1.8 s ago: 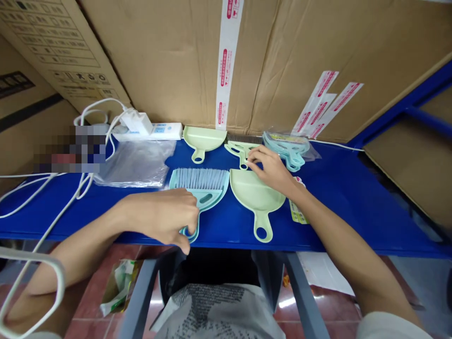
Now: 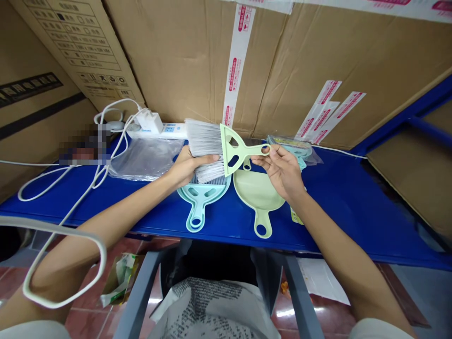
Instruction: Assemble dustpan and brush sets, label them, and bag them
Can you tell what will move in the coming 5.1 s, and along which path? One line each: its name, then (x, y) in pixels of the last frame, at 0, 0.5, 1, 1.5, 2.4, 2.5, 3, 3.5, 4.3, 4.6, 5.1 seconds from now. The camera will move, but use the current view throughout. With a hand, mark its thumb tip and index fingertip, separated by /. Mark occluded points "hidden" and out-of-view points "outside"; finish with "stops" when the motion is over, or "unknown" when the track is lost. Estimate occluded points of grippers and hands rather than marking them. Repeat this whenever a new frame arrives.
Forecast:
green hand brush: (227, 150) (229, 149) (223, 152) (221, 153) (235, 146) (236, 147) (232, 144) (230, 144) (235, 139) (233, 154) (236, 157)
left hand: (222, 157)/(218, 145) (213, 151)/(209, 147) (214, 155)/(214, 151) (210, 152)/(209, 151) (203, 145)/(203, 145) (204, 145)/(204, 145) (213, 152)/(210, 150) (222, 166)/(225, 167) (213, 145)/(204, 124) (206, 136)/(195, 110) (202, 132)/(201, 137)
right hand: (271, 145)/(267, 152) (273, 145)/(268, 151) (266, 151)/(263, 154) (264, 157)/(261, 158) (284, 139)/(278, 145) (285, 139)/(279, 144) (276, 142)/(272, 149) (275, 144)/(270, 150) (283, 141)/(280, 148) stops

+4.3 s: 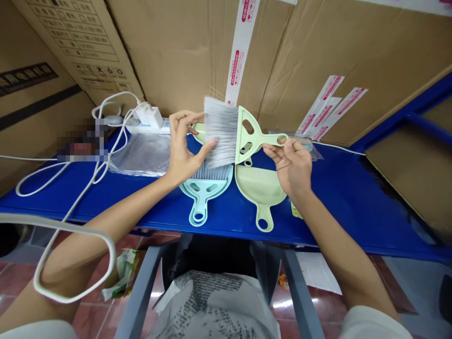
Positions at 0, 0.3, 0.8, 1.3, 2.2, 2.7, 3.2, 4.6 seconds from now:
green hand brush: (240, 136) (238, 150) (239, 153) (243, 150) (233, 147) (240, 143) (281, 155) (261, 193)
left hand: (216, 142)/(207, 120) (210, 133)/(199, 106) (206, 128)/(204, 134) (205, 129)/(205, 128) (229, 169)/(221, 117) (218, 158)/(219, 128) (213, 150)/(216, 147) (211, 150)/(216, 151)
right hand: (287, 138)/(283, 145) (286, 138)/(280, 146) (287, 139)/(281, 146) (288, 137)/(285, 146) (279, 142)/(274, 150) (285, 138)/(281, 147) (318, 186)/(316, 184) (268, 223)/(256, 214)

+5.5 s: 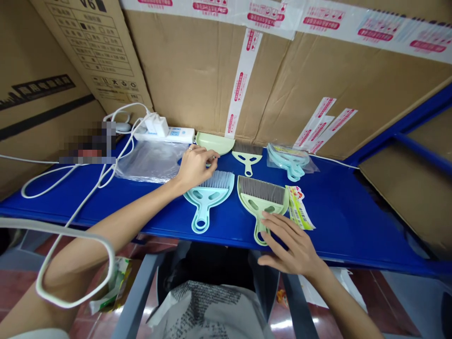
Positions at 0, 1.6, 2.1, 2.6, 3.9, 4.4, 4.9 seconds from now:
yellow-green paper label: hidden (299, 207) (300, 207) (312, 199) (207, 178) (209, 181) (213, 180)
left hand: (214, 159)/(218, 160) (221, 178)/(220, 179) (204, 242)/(191, 233) (214, 221)/(198, 224) (207, 174)/(209, 173) (210, 182)/(214, 177) (214, 181)/(215, 176)
right hand: (258, 259)/(261, 240) (294, 197)/(300, 188) (304, 190)/(305, 196) (310, 186)/(313, 184) (289, 170)/(291, 173) (299, 197)/(302, 194) (304, 187)/(313, 194)

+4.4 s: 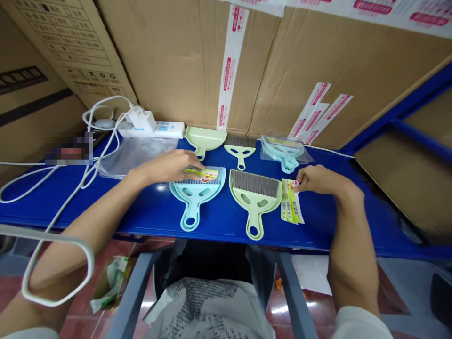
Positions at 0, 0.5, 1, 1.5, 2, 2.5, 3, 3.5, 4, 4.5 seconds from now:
yellow-green paper label: (292, 200) (299, 193) (265, 173) (257, 182) (256, 181) (255, 182) (257, 184) (257, 184) (252, 181) (258, 183)
left hand: (201, 177)/(206, 172) (205, 175)/(207, 171) (199, 150)/(194, 156) (200, 153)/(195, 159) (202, 154)/(196, 159) (202, 154)/(196, 160) (203, 159)/(199, 164) (200, 175)/(207, 166) (193, 147)/(195, 149) (197, 170)/(196, 170)
right hand: (295, 188)/(297, 186) (299, 178)/(309, 185) (274, 170)/(275, 165) (265, 180)/(266, 180) (256, 186)/(251, 177) (255, 186)/(251, 177) (272, 162)/(269, 163) (269, 163)/(266, 166) (250, 181)/(246, 185) (186, 235)/(187, 209)

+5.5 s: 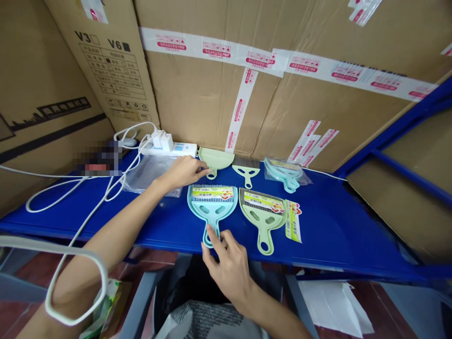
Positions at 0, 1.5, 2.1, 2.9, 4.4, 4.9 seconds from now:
light blue dustpan and brush set: (212, 206) (243, 178) (244, 191) (247, 184) (242, 186) (256, 170)
yellow-green paper label: (213, 194) (246, 168) (255, 187) (260, 184) (257, 187) (272, 174)
left hand: (210, 170)/(204, 175) (239, 184)/(243, 190) (225, 202)/(236, 200) (226, 184)/(234, 180) (222, 180)/(228, 178) unknown
right hand: (208, 242)/(205, 225) (225, 209)/(228, 198) (265, 166)/(257, 161) (258, 188)/(252, 170) (257, 205)/(254, 164) (268, 191)/(274, 153)

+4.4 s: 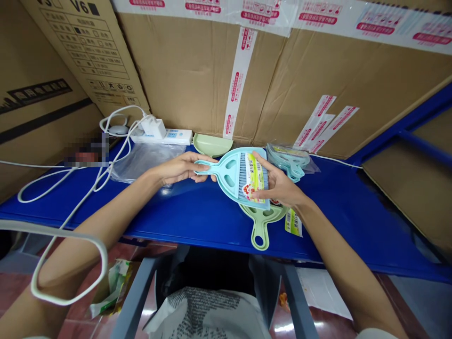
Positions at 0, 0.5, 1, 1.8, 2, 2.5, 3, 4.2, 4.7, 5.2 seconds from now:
light blue dustpan and brush set: (238, 175) (255, 157) (255, 155) (252, 164) (250, 178) (243, 210) (227, 179) (236, 169) stops
yellow-green paper label: (255, 176) (273, 161) (272, 160) (274, 167) (271, 178) (259, 203) (248, 181) (253, 172) stops
clear plastic bag: (143, 161) hidden hidden (194, 215) (196, 207) (205, 228) (205, 191) (225, 168) (221, 173) (221, 173)
right hand: (252, 196)/(253, 150) (265, 181)/(276, 137) (265, 179)/(278, 136) (270, 189)/(276, 137) (273, 202)/(265, 149) (269, 227)/(240, 174) (242, 204)/(247, 155) (245, 194)/(263, 143) (249, 189)/(262, 145) (255, 174)/(262, 148)

